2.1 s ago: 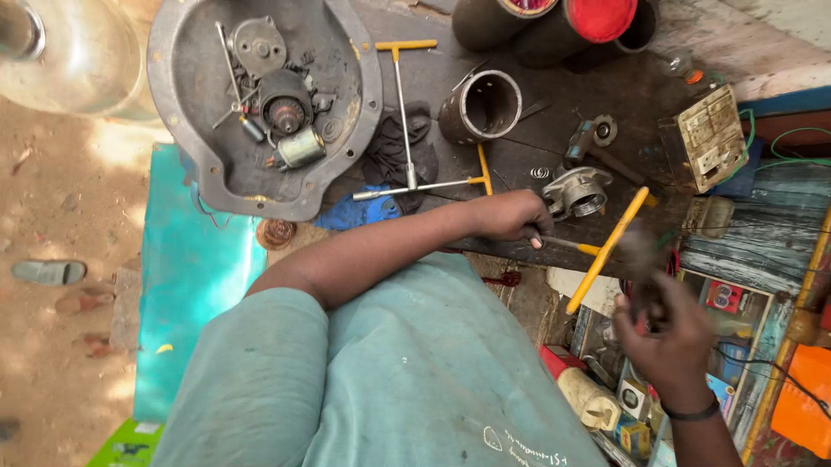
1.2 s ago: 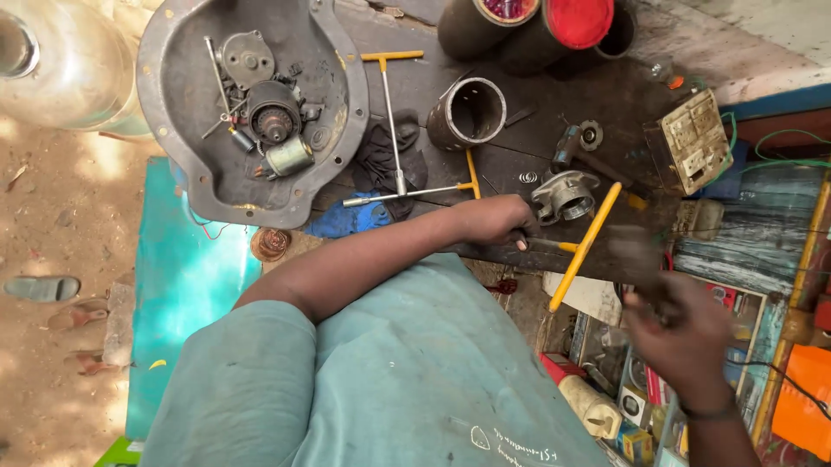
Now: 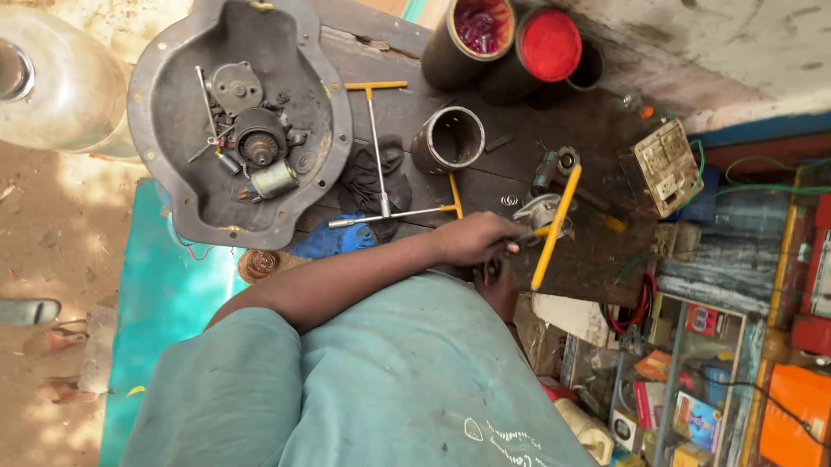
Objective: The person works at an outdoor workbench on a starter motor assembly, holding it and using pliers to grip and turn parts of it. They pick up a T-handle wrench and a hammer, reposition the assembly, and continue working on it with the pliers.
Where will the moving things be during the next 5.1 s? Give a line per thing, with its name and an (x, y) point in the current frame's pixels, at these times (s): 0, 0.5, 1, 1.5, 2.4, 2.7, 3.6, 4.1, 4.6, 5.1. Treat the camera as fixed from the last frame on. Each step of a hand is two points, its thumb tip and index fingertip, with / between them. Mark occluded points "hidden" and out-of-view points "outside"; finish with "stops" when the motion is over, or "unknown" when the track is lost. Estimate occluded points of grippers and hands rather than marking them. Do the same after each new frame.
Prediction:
starter drive pinion assembly: hidden (497, 249) (470, 272) (437, 297) (390, 302) (397, 301) (387, 299) (381, 297) (358, 295) (372, 285)
large yellow T-handle socket wrench: (526, 236) (519, 157) (465, 202) (440, 193) (465, 171) (464, 191) (458, 210) (461, 216) (464, 228) (458, 173)
dark pliers with one red grip: (492, 270) hidden hidden hidden (472, 245) (476, 242) (511, 201) (523, 197) (514, 235) (487, 272)
left hand: (517, 254)/(531, 239) (542, 185)/(539, 188) (466, 81)/(483, 130) (431, 41)/(434, 111) (428, 273)/(429, 267) (431, 305)/(422, 294) (407, 303)/(403, 283) (400, 310)/(399, 283) (382, 307)/(394, 284) (395, 251)/(419, 240)
right hand: (476, 273)/(499, 259) (469, 246)/(492, 229) (439, 276)/(449, 260) (409, 297)/(420, 276) (469, 264)/(474, 252) (473, 265)/(496, 253) (510, 219)/(522, 196) (503, 228)/(514, 215) (503, 254)/(506, 244) (469, 295)/(475, 287)

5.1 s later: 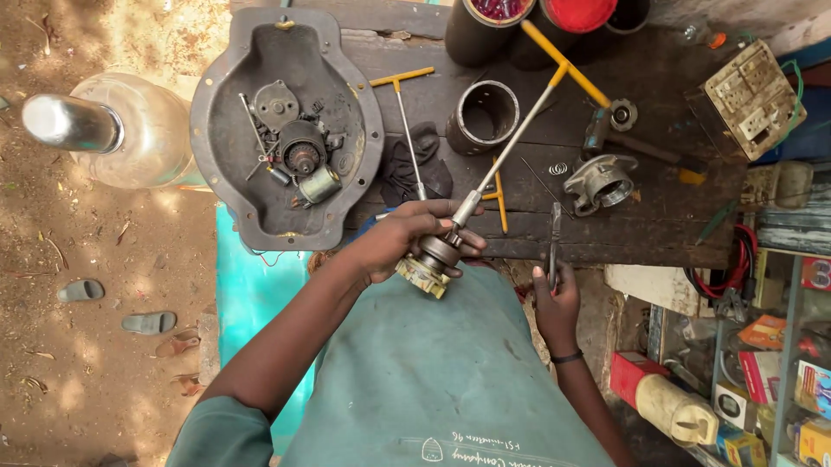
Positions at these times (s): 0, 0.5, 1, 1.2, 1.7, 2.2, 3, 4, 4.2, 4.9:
starter drive pinion assembly: (434, 261) (487, 301) (506, 311) (506, 306) (498, 297) (526, 312) (609, 275) (680, 275) (685, 274) (638, 293)
large yellow T-handle socket wrench: (513, 143) (561, 183) (573, 209) (578, 192) (621, 132) stops
dark pliers with one red grip: (554, 244) (640, 214) (667, 198) (660, 168) (556, 206) (544, 206) (713, 267) (727, 293) (768, 280) (711, 284)
left hand: (453, 225)/(477, 213) (513, 240)/(533, 271) (537, 244)/(548, 289) (542, 242)/(551, 288) (525, 237)/(533, 276) (540, 253)/(552, 265) (606, 224)/(600, 247) (682, 232)/(660, 250) (683, 235)/(660, 253) (630, 246)/(615, 254)
right hand: (537, 268)/(543, 260) (605, 230)/(611, 203) (641, 212)/(640, 196) (637, 208)/(642, 192) (560, 211)/(542, 217) (542, 221)/(538, 225) (720, 315)/(714, 267) (750, 317)/(740, 279) (779, 290)/(771, 258) (736, 323)/(720, 281)

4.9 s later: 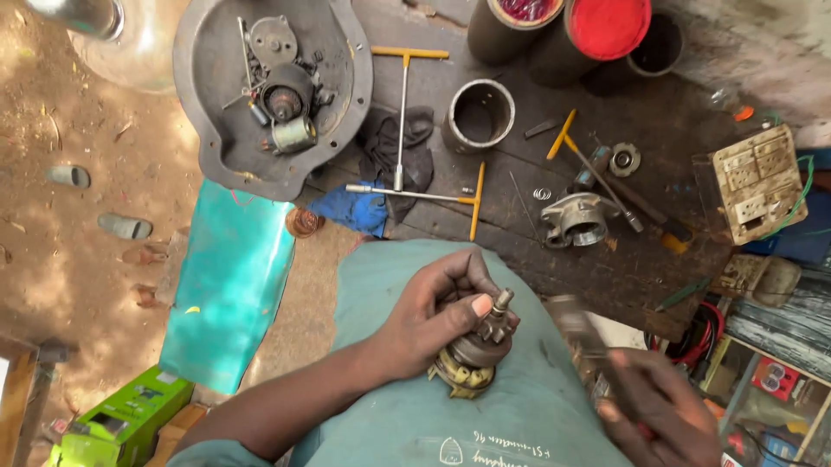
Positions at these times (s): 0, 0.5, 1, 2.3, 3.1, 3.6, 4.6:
starter drive pinion assembly: (476, 350) (438, 339) (410, 326) (398, 310) (387, 294) (385, 305) (411, 266)
dark pliers with one red grip: (595, 359) (557, 352) (544, 334) (588, 346) (543, 250) (497, 203) hidden
left hand: (483, 300)/(479, 301) (443, 291)/(454, 287) (419, 279)/(431, 285) (402, 268)/(406, 281) (409, 321)/(404, 276) (408, 339)/(401, 290) (429, 311)/(409, 201)
right hand: (599, 407)/(604, 360) (557, 399)/(567, 349) (541, 384)/(557, 336) (553, 387)/(564, 339) (521, 281)/(530, 276) (490, 239)/(503, 221) (413, 328)/(433, 240)

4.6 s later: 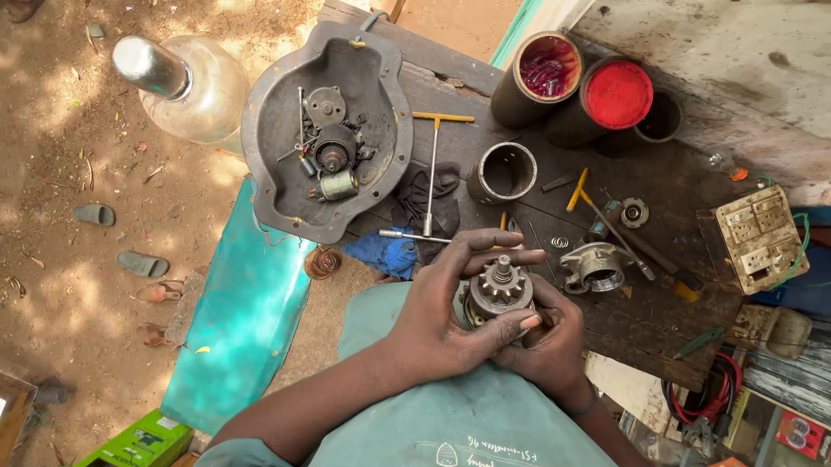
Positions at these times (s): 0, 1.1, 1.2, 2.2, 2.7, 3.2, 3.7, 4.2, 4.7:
starter drive pinion assembly: (497, 293) (491, 323) (490, 323) (481, 319) (472, 312) (477, 302) (488, 293) (530, 246) (490, 248)
left hand: (533, 327)/(511, 234) (456, 323)/(477, 292) (454, 325)/(476, 289) (445, 322)/(465, 292) (433, 324)/(451, 287) (440, 309)/(447, 280) (457, 318)/(452, 288) (507, 289)/(481, 227) (517, 299)/(483, 234)
right hand: (493, 352)/(499, 275) (478, 377)/(486, 293) (477, 378)/(485, 291) (475, 372)/(477, 287) (469, 360)/(470, 278) (478, 340)/(478, 265) (497, 315)/(487, 252) (538, 273)/(524, 214) (494, 268)/(499, 200)

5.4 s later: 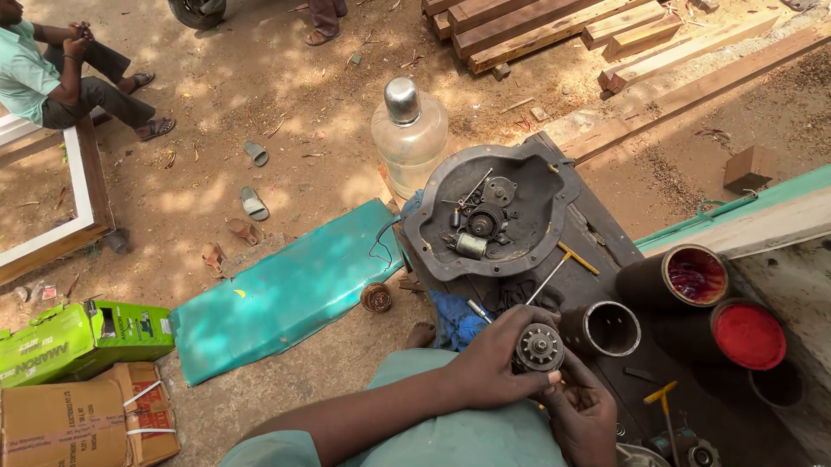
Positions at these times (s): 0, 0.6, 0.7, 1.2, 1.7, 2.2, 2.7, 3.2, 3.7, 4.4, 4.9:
starter drive pinion assembly: (539, 350) (560, 365) (564, 367) (584, 371) (606, 396) (584, 420) (554, 441) (549, 435) (548, 415) (548, 386) (507, 402)
left hand: (554, 379)/(552, 317) (569, 395)/(576, 334) (573, 402)/(582, 344) (608, 413)/(623, 368) (615, 436)/(633, 395) outside/(611, 416) outside/(567, 431) outside/(555, 428) (563, 453)/(566, 414) (566, 418)/(568, 397) (516, 385)/(529, 387)
right hand: (547, 380)/(551, 345) (571, 382)/(567, 354) (573, 386)/(568, 360) (599, 400)/(586, 377) (626, 434)/(638, 415) outside/(632, 448) outside/(588, 457) outside/(580, 450) (575, 446)/(584, 427) (574, 414)/(590, 401) (574, 371)/(571, 371)

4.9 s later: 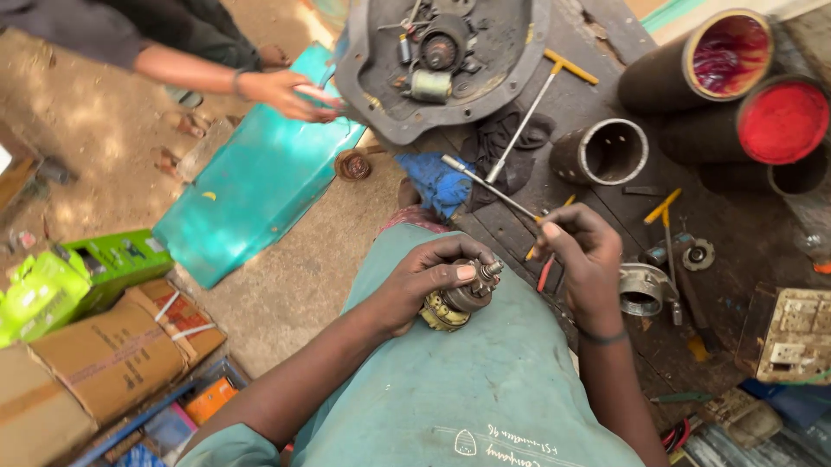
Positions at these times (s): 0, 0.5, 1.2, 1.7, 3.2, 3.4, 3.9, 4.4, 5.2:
starter drive pinion assembly: (462, 293) (381, 305) (240, 238) (245, 238) (449, 223) (458, 234) (491, 252) (487, 254) (484, 295)
long-nose pliers with pink handles: (321, 97) (321, 97) (312, 129) (185, 167) hidden hidden hidden hidden hidden
left hand: (468, 275)/(489, 267) (392, 311)/(398, 273) (230, 231)/(267, 213) (235, 240)/(279, 210) (425, 168)/(464, 171) (434, 181)/(483, 187) (457, 245)/(498, 192) (475, 268)/(482, 207) (471, 374)/(495, 265)
right hand: (547, 227)/(544, 226) (459, 199)/(457, 198) (425, 163)/(443, 153) (493, 204)/(494, 189) (444, 256)/(490, 236) (451, 263)/(490, 243) (484, 285)/(523, 261) (497, 294)/(523, 253) (519, 316)/(537, 252)

